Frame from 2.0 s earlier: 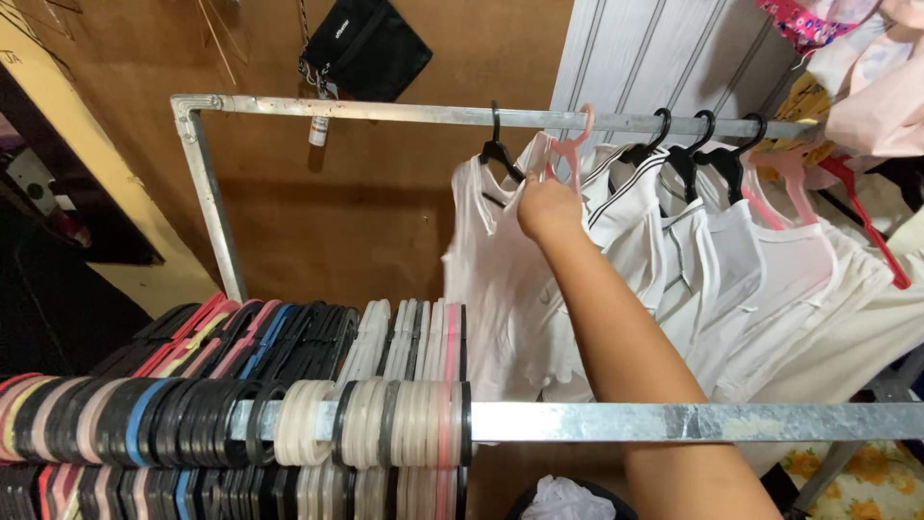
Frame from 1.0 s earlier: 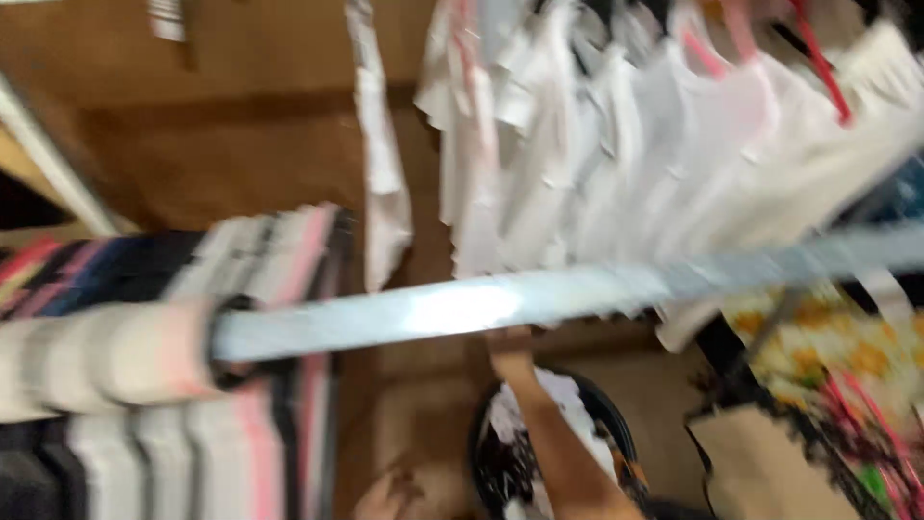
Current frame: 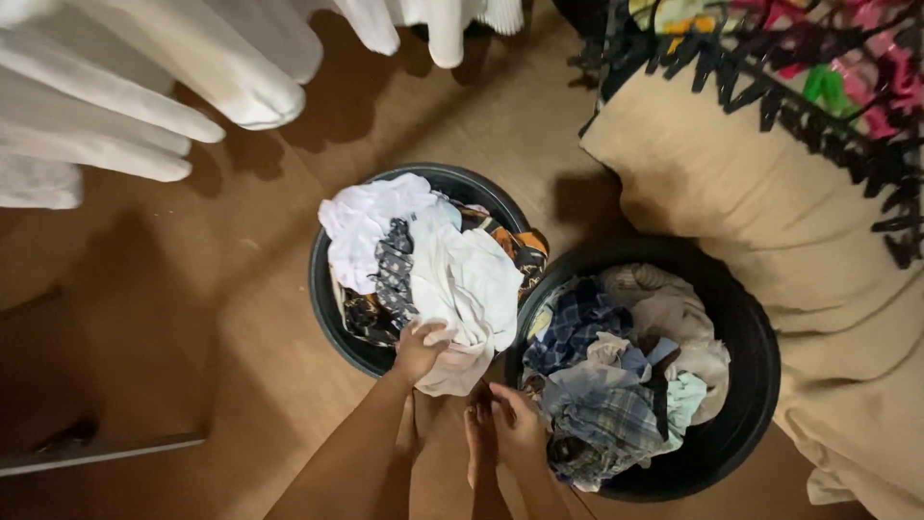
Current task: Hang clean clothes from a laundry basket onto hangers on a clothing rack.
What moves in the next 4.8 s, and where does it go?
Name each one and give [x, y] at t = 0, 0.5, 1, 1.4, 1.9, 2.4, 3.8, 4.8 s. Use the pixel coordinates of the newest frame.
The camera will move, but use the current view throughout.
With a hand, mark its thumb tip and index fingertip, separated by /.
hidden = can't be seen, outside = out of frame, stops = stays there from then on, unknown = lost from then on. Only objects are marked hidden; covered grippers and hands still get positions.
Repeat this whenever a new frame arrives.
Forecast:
white T-shirt: [465, 311] [456, 369] outside hidden hidden hidden outside hidden
left hand: [445, 343]/[439, 327] [384, 421]/[375, 421] unknown
right hand: [495, 403]/[492, 386] [504, 379]/[509, 367] [344, 405]/[311, 355] unknown

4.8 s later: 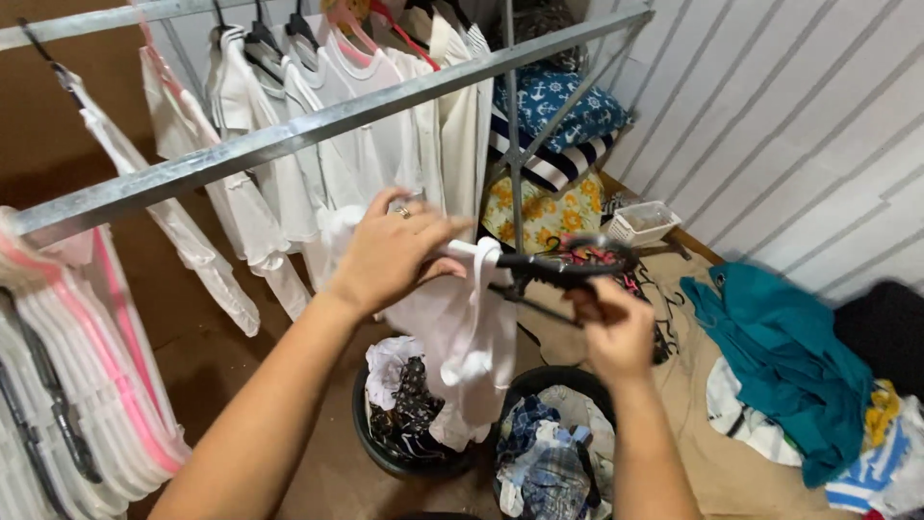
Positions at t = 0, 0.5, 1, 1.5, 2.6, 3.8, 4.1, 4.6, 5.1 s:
white sleeveless top on black hanger: [173, 224] [173, 224] [173, 224] [173, 224] [173, 224] [173, 224] [173, 224] [121, 148] [103, 144]
white T-shirt: [459, 339] [425, 374] [459, 367] [482, 340] [472, 334] [356, 287] [283, 228] [207, 164] [189, 167]
black plastic hanger: [541, 269] [525, 266] [512, 290] [516, 292] [492, 259] [286, 201] [201, 118] [102, 30] [89, 39]
left hand: [474, 268]/[465, 226] [457, 261]/[419, 255] [426, 289]/[413, 283] [441, 296]/[440, 293] [412, 257]/[400, 258] [267, 278]/[244, 261] [208, 204]/[178, 194] [138, 150]/[124, 137] [102, 151]/[77, 134]
right hand: [575, 305]/[570, 281] [525, 372]/[524, 353] [568, 331]/[550, 315] [549, 310]/[566, 304] [572, 323]/[585, 272] [380, 260]/[374, 255] [276, 184]/[278, 176] [168, 91]/[174, 94] [159, 101]/[139, 62]

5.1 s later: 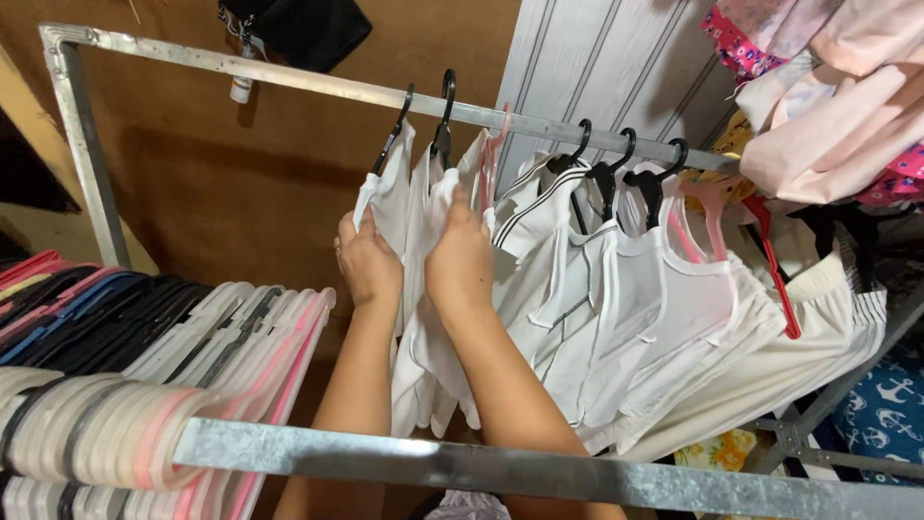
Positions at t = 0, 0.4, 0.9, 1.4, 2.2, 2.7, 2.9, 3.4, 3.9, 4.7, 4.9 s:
white sleeveless top on black hanger: [387, 209] [410, 203] [395, 245] [404, 231] [406, 238] [411, 230] [414, 227] [414, 211] [314, 339] stops
white T-shirt: [430, 311] [432, 320] [427, 323] [427, 317] [439, 321] [441, 324] [438, 322] [428, 309] [417, 246] [394, 363] [394, 363]
black plastic hanger: [442, 144] [439, 156] [442, 157] [439, 155] [457, 155] [462, 150] [463, 154] [459, 153] [451, 154] hidden hidden
left hand: [377, 232]/[371, 206] [401, 212]/[397, 189] [368, 183]/[366, 194] [408, 162]/[396, 142] [400, 97]/[374, 81] [398, 86]/[376, 81] [381, 85]/[376, 83] [384, 93]/[380, 74] [424, 223]/[421, 216] outside outside
right hand: [454, 233]/[466, 186] [437, 230]/[459, 195] [458, 249]/[463, 210] [462, 255]/[468, 211] [480, 248]/[488, 215] [476, 256]/[484, 219] [478, 252]/[485, 219] [444, 276]/[465, 221] [444, 487]/[441, 445] outside outside

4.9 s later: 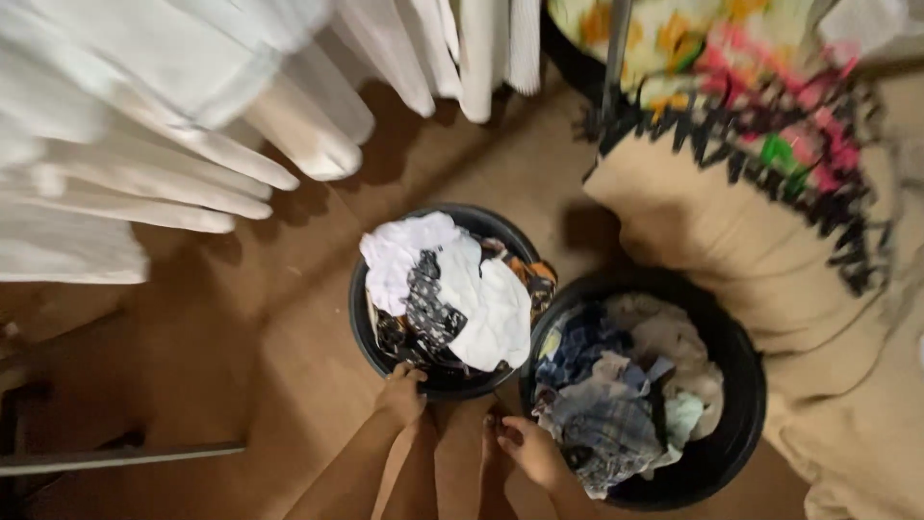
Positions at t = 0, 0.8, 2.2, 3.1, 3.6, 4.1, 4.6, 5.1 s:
dark floral top: [430, 300] [430, 301] [305, 355] outside [386, 419] outside [249, 454] outside
left hand: [421, 395]/[424, 376] [432, 354]/[435, 350] outside outside outside unknown
right hand: [500, 437]/[505, 420] [488, 413]/[491, 401] [469, 395]/[473, 323] unknown

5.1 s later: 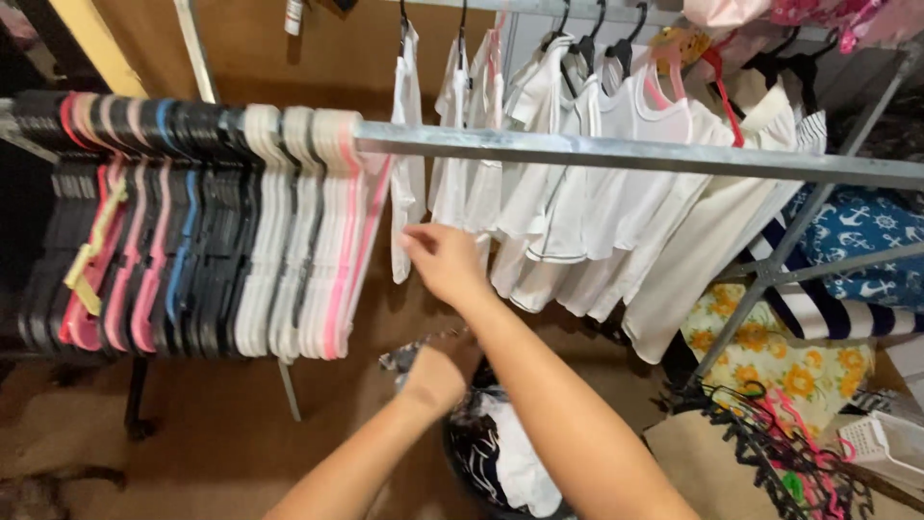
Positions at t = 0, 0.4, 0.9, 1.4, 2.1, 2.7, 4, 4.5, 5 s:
dark floral top: [426, 358] [436, 392] [441, 391] [525, 363] [572, 382] [616, 433] hidden [319, 98] [279, 108]
white plastic hanger: [368, 246] [361, 249] [577, 308] [637, 393] [804, 350] [697, 368] hidden outside [245, 16]
left hand: [466, 360]/[477, 343] [439, 366]/[452, 350] [422, 342]/[467, 325] [533, 319]/[605, 320] [657, 315]/[629, 293] [590, 323]/[577, 304] [17, 66]/[6, 19] [64, 80]/[90, 95] [64, 91]/[82, 106]
right hand: [406, 241]/[413, 233] [362, 222]/[370, 233] [564, 366]/[553, 369] [660, 447]/[668, 439] [604, 459]/[605, 442] [795, 492]/[755, 441] unknown

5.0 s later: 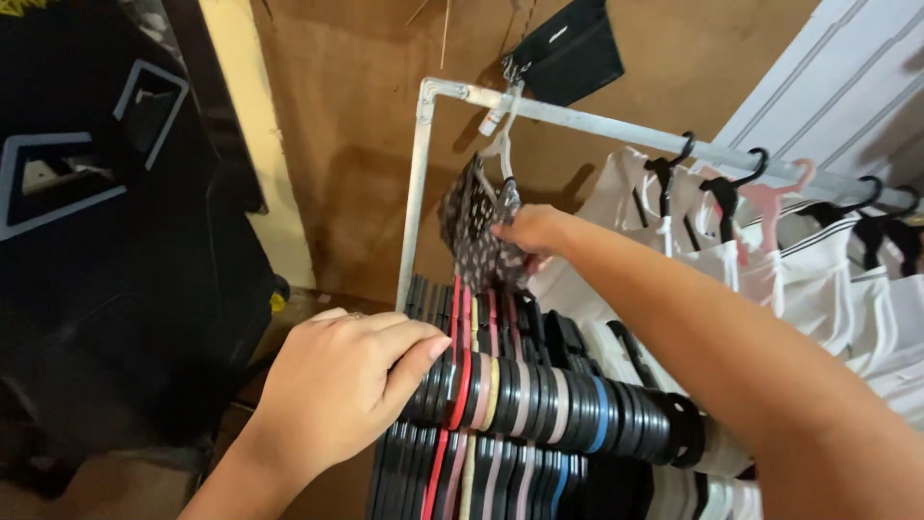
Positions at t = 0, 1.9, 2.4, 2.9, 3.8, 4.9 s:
dark floral top: [484, 231] hidden hidden hidden outside outside
left hand: [433, 345]/[427, 345] outside outside outside outside outside

